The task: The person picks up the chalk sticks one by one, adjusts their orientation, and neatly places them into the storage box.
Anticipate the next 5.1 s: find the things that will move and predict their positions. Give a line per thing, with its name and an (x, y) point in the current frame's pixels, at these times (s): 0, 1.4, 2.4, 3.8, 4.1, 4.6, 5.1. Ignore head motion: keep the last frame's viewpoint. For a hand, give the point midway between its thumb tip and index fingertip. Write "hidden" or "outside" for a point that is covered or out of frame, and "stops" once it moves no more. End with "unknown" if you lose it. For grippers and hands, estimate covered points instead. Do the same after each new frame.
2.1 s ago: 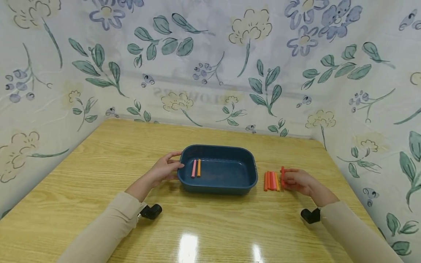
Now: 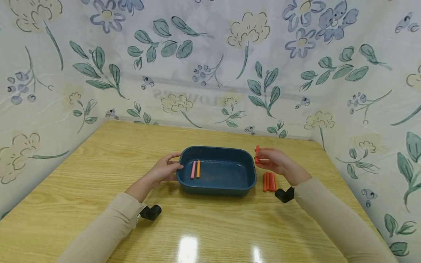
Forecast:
red chalk stick: (257, 154) (225, 145) (205, 156) (201, 169) stops
right hand: (245, 153) (213, 145) (194, 157) (193, 165) (193, 158) (194, 148) (200, 142)

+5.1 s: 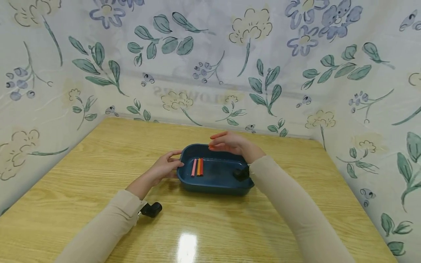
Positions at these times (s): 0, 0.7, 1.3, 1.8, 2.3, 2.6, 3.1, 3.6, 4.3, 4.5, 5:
yellow-orange chalk stick: (276, 180) (276, 180) (276, 180) (276, 180) (276, 180) (276, 180) (276, 181) (277, 182) (278, 176) (277, 174) (273, 168)
right hand: (200, 140) (221, 140) (238, 152) (253, 162) (263, 170) (265, 174) (265, 178) (265, 178) (266, 172) (265, 170) (260, 165)

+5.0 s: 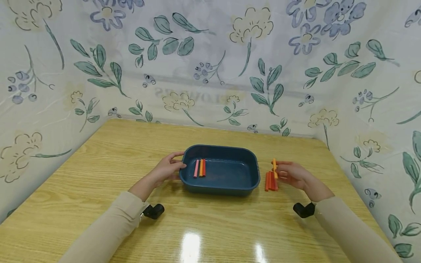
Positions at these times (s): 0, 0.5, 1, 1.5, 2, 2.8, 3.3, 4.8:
yellow-orange chalk stick: (275, 169) (270, 163) (265, 159) (256, 155) (246, 150) (228, 143) (216, 147) (207, 166)
right hand: (262, 165) (257, 159) (252, 154) (244, 152) (234, 148) (217, 143) (206, 145) (196, 165)

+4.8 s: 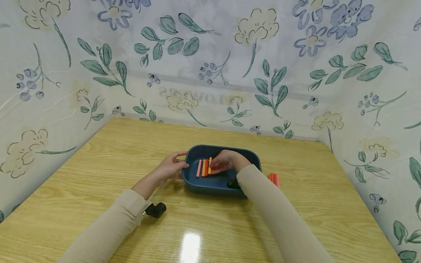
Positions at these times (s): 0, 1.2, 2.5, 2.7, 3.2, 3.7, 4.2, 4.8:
right hand: (199, 165) (204, 155) (224, 149) (227, 149) (242, 153) (256, 160) (261, 167) (270, 173)

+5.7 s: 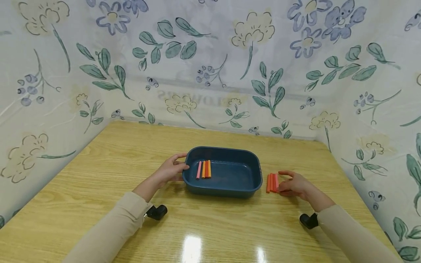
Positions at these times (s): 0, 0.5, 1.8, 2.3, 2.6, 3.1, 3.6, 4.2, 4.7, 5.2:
salmon pink chalk stick: (277, 183) (276, 183) (275, 176) (274, 171) (272, 168) (270, 163) (264, 159) (255, 155) (246, 152) (236, 151)
right hand: (266, 179) (264, 180) (262, 172) (260, 168) (259, 164) (256, 159) (251, 156) (242, 153) (233, 150) (223, 149)

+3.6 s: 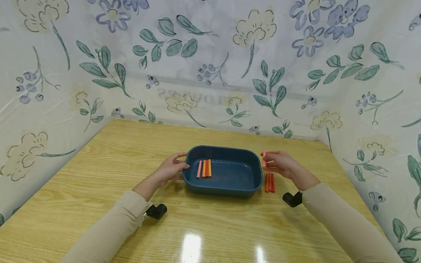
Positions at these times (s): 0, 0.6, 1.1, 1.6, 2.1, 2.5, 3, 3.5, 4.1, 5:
salmon pink chalk stick: (264, 159) (256, 154) (246, 152) (237, 150) (228, 148) (221, 148) (214, 152) (210, 160) (211, 165) (213, 167)
right hand: (251, 156) (243, 152) (233, 150) (224, 148) (215, 146) (210, 146) (201, 151) (197, 160) (199, 164) (202, 167)

